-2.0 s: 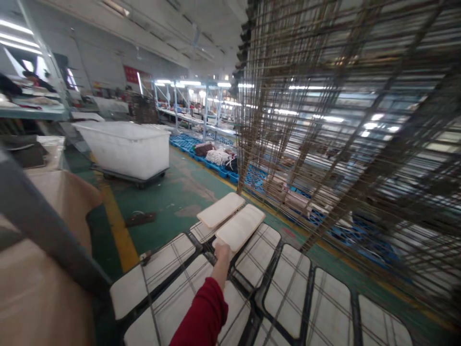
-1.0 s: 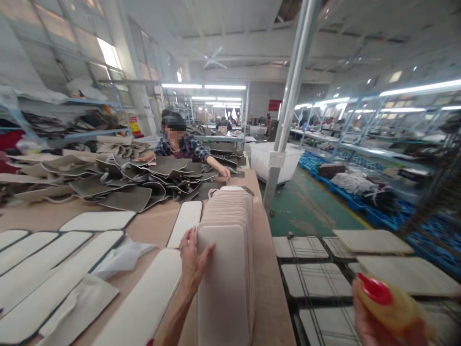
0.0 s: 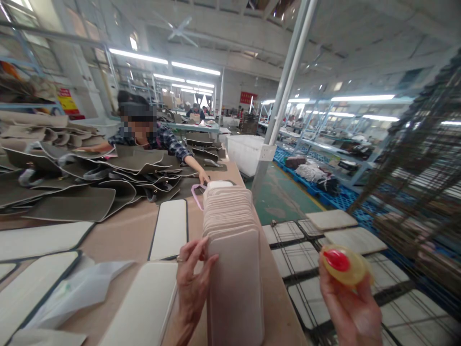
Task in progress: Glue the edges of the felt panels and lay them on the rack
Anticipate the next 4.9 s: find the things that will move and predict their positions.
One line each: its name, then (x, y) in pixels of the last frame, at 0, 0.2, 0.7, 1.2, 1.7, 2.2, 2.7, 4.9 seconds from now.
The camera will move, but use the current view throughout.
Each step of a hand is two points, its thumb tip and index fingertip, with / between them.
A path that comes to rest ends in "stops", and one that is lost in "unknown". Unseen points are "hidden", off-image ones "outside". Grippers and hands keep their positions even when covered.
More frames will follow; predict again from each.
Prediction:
cream felt panel: (234, 291) (240, 294) (248, 306) (302, 345) (298, 317) (268, 333) (256, 330) (258, 341)
glue bottle with red nozzle: (346, 266) (353, 267) outside outside outside outside outside outside
left hand: (214, 254)/(207, 238) (222, 275)/(212, 258) (256, 260)/(248, 255) (383, 323)/(364, 326) (406, 318)/(405, 318) (374, 327)/(377, 344) (355, 319)/(367, 345) (337, 279)/(334, 294)
right hand: (363, 267)/(339, 253) (380, 271)/(353, 255) outside outside unknown

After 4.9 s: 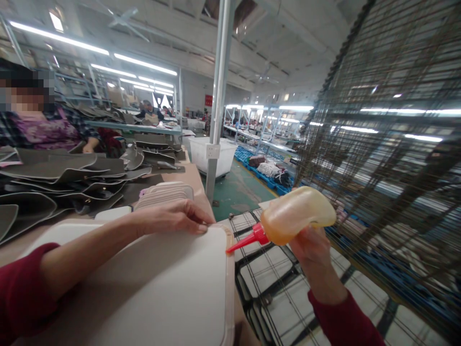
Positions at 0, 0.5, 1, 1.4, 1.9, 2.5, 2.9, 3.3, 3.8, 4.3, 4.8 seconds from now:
cream felt panel: (137, 288) (129, 293) (124, 290) (126, 282) (133, 271) (145, 271) (152, 270) (149, 261) (122, 278) (113, 286) (114, 288)
glue bottle with red nozzle: (296, 215) (297, 222) (295, 227) (292, 226) (292, 224) (290, 225) (279, 225) (249, 244) (270, 186) (270, 199) (276, 211)
left hand: (210, 231)/(214, 244) (207, 230)/(215, 235) (201, 225)/(211, 227) (195, 218)/(208, 219) (191, 209)/(201, 207) (183, 203)/(190, 196) (180, 208)/(184, 197) (175, 202)/(179, 194) (180, 213)/(190, 209) (184, 217)/(195, 213) (179, 213)/(190, 207)
right hand: (305, 220)/(298, 194) (306, 230)/(297, 198) (306, 234)/(291, 197) (302, 235)/(293, 199) (301, 231)/(297, 201) (292, 227)/(300, 212) (281, 226)/(291, 212) (260, 244)/(259, 222) (275, 189)/(273, 165) (277, 204)/(272, 172) (282, 220)/(276, 188)

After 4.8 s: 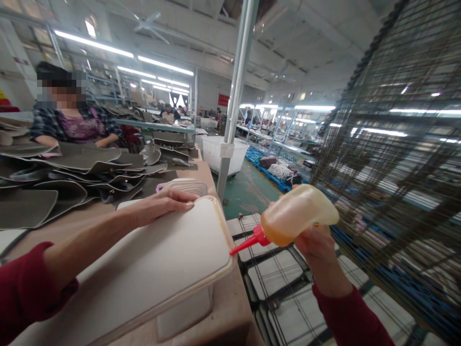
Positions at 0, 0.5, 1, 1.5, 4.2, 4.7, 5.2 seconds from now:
cream felt panel: (140, 272) (152, 266) (170, 260) (178, 261) hidden (191, 245) hidden
glue bottle with red nozzle: (297, 214) (298, 220) (296, 212) (286, 208) (290, 224) (291, 228) (290, 231)
left hand: (198, 208)/(207, 203) (191, 203)/(198, 196) (190, 204)/(195, 193) (192, 200)/(195, 194) unknown
right hand: (305, 223)/(297, 191) (304, 224)/(303, 201) (297, 215)/(305, 205) (289, 210)/(292, 204) (297, 230)/(293, 205) (298, 234)/(292, 207) (300, 236)/(290, 204)

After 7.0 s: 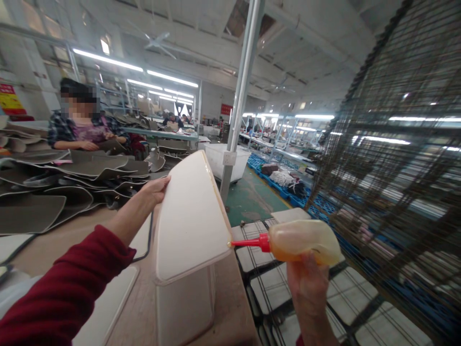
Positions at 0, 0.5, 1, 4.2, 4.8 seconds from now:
cream felt panel: hidden (197, 206) (217, 195) (166, 254) (162, 249)
glue bottle with red nozzle: (303, 241) (288, 245) (276, 244) (308, 225) (304, 229)
right hand: (305, 244)/(310, 229) (292, 249)/(299, 238) (290, 244)/(280, 235) (317, 231)/(313, 211) (313, 235)/(307, 210)

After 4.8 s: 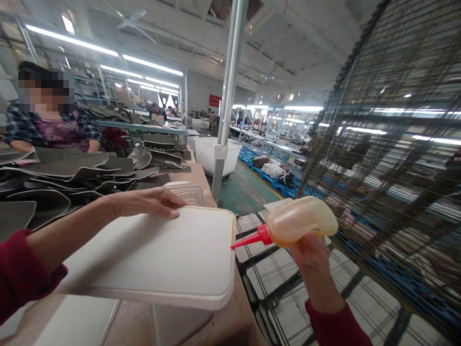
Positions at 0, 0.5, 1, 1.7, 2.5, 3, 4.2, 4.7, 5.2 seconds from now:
cream felt panel: (151, 254) (147, 253) (143, 254) (137, 256) (150, 266) (154, 266) (172, 266) (175, 263) (176, 260)
glue bottle with red nozzle: (299, 221) (300, 226) (299, 231) (305, 237) (302, 239) (297, 237) (285, 235) (279, 235) (275, 234)
left hand: (182, 217)/(196, 220) (176, 215)/(190, 207) unknown
right hand: (309, 227)/(301, 202) (310, 234)/(301, 204) (310, 239)/(298, 209) (315, 245)/(305, 211) (304, 242)/(315, 222) (297, 239)/(304, 226) (286, 237)/(292, 225) (280, 237)/(284, 228) (277, 237)/(281, 226)

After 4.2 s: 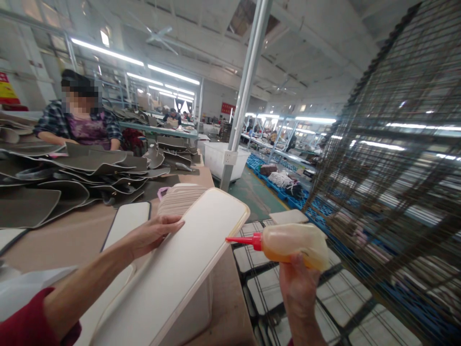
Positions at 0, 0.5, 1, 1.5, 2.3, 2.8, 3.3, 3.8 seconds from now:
cream felt panel: (179, 264) (183, 262) (184, 259) (187, 258) (193, 248) (196, 241) (198, 231) (198, 223)
glue bottle with red nozzle: (293, 246) (287, 245) (283, 244) (282, 246) (283, 247) (282, 249) (280, 253) (277, 258)
left hand: (188, 226)/(195, 226) (193, 222)/(196, 223) (196, 217)/(197, 219) (199, 210)/(199, 212) (204, 203)/(201, 205) (204, 199)/(201, 200) (205, 194)/(202, 196) (203, 190)/(199, 192)
right hand: (295, 248)/(301, 236) (288, 247)/(293, 238) (285, 247)/(289, 236) (284, 248)/(286, 239) (284, 250)/(288, 240) (283, 252)/(290, 234) unknown

